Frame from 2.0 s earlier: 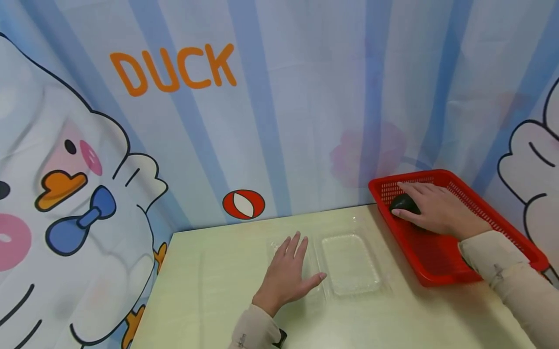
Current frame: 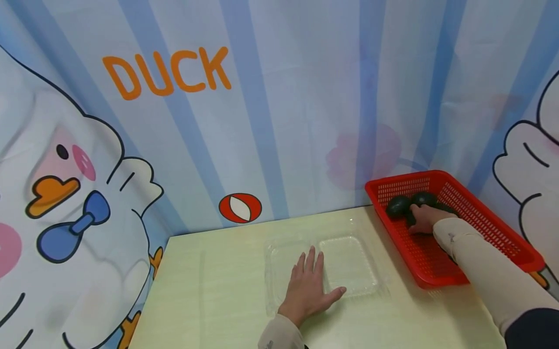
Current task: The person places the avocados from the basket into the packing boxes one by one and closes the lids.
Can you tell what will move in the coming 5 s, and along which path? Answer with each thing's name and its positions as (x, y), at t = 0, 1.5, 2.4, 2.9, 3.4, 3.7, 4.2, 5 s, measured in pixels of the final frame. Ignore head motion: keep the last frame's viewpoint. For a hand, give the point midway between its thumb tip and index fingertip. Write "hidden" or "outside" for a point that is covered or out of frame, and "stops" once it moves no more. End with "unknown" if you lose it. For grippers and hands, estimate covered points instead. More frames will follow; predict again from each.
dark green avocado: (414, 217) (418, 212) (376, 222) (353, 239) (344, 251) (342, 256) (339, 263) (335, 272)
right hand: (399, 215) (402, 211) (364, 220) (343, 236) (337, 247) (335, 251) (332, 255) (329, 260)

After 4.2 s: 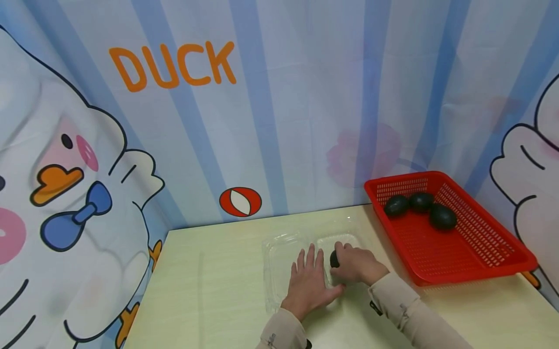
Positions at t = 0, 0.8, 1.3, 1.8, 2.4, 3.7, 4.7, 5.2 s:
right hand: (331, 252) (328, 256) (333, 256) (345, 240) (380, 209) (414, 206) (424, 218) unknown

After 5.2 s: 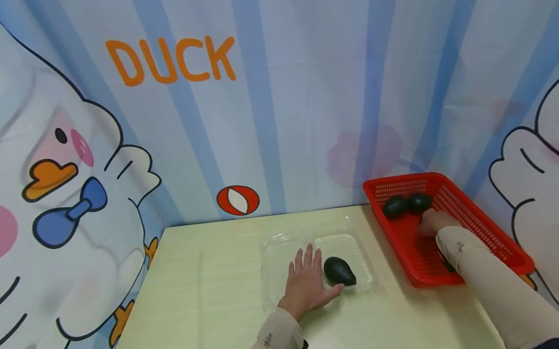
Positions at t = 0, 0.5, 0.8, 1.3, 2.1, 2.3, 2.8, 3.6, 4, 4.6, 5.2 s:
dark green avocado: hidden hidden (404, 213) (386, 219) (352, 252) (351, 254) (351, 254) (352, 261) (361, 269) stops

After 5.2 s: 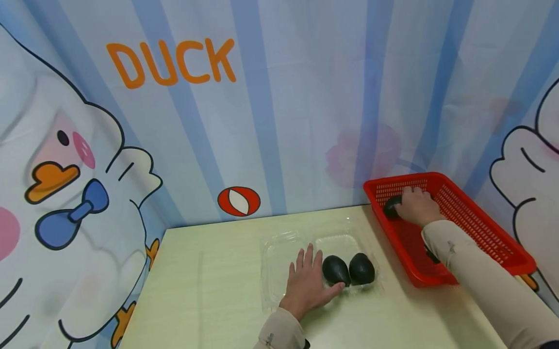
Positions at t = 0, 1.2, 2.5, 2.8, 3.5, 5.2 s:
right hand: (391, 197) (399, 201) (409, 215) (409, 216) (411, 217) (381, 209)

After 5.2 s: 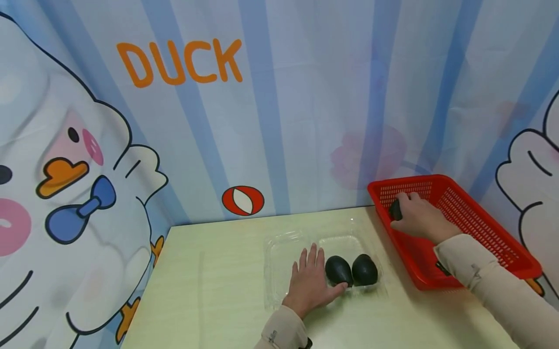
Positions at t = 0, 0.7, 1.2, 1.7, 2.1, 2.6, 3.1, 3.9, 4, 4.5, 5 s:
dark green avocado: (397, 209) (365, 217) (340, 228) (331, 232) (328, 234) (326, 239) (327, 242) stops
right hand: (385, 210) (355, 216) (332, 224) (326, 229) (323, 230) (323, 230) (327, 231) (353, 210) (360, 206) (384, 201) (386, 201)

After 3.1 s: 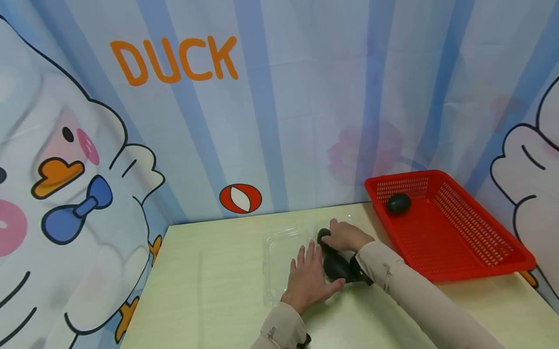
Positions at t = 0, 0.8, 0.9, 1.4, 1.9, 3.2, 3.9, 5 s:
right hand: (324, 228) (350, 207) (358, 203) (381, 197) (383, 198) (384, 209) (389, 217) (387, 205)

